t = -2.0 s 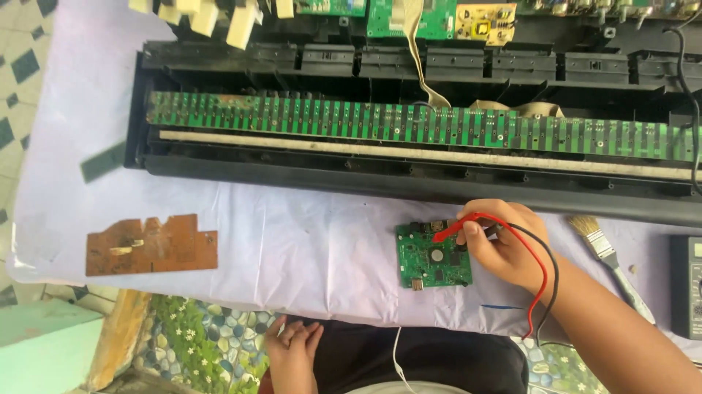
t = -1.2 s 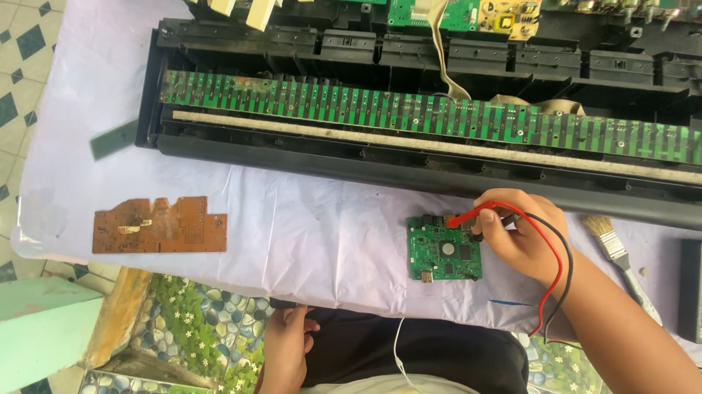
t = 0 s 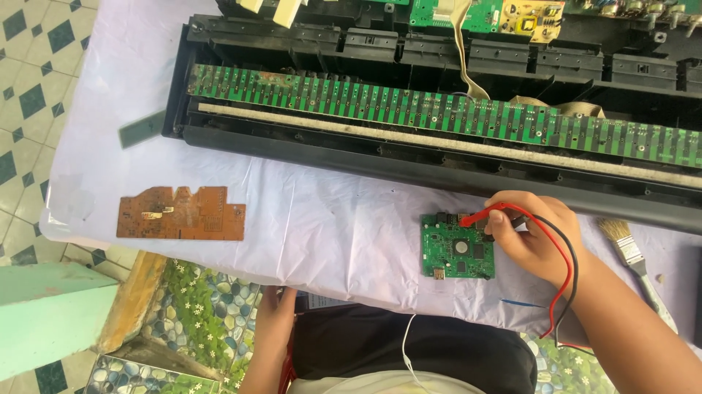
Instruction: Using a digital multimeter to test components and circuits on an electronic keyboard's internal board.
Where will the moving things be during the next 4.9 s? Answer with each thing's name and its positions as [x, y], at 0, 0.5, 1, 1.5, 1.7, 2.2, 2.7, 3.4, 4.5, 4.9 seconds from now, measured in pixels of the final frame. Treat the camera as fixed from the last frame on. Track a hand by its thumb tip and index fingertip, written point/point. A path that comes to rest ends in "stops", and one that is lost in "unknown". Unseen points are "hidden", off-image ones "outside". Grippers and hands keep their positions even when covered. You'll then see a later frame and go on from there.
black smartphone: [316, 300] [317, 302] [322, 302] [321, 300] [320, 298] [320, 300] [315, 298] [302, 290] [296, 285] [298, 283]
left hand: [295, 283]/[289, 276] [288, 286]/[283, 275] [302, 286]/[286, 293] [311, 282]/[286, 301] [309, 283]/[286, 299] [302, 279]/[286, 294] [275, 272]/[278, 265] [278, 279]/[283, 266] [272, 280]/[285, 272] [278, 274]/[289, 268]

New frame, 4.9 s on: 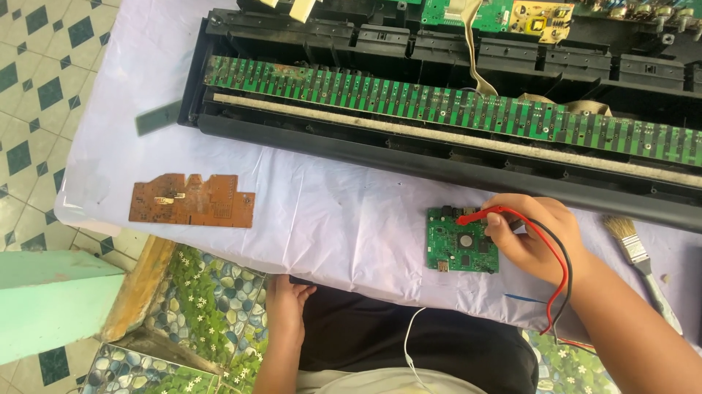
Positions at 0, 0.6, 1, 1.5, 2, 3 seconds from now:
black smartphone: [303, 281] [316, 292] [316, 293] [316, 292] [302, 288] hidden
left hand: [283, 271]/[294, 266] [280, 287]/[301, 285] [280, 284]/[304, 287] [279, 280]/[303, 287] [276, 270]/[292, 268] [284, 280]/[295, 271]

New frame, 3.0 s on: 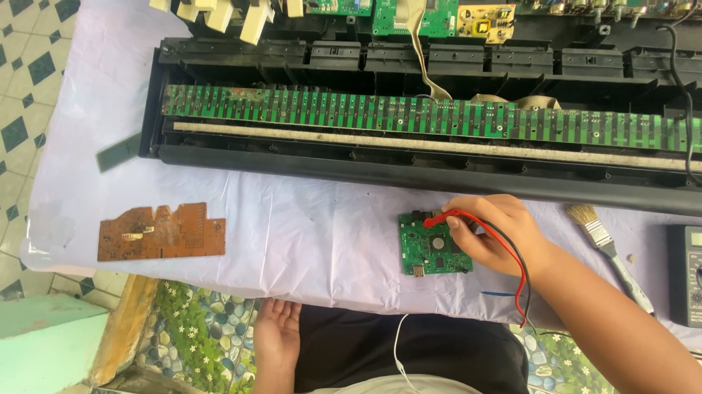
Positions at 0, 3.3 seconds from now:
red and black multimeter probes: [454, 217] [442, 235]
left hand: [268, 299]/[280, 289] outside
right hand: [449, 221]/[447, 208] [438, 248]/[434, 233]

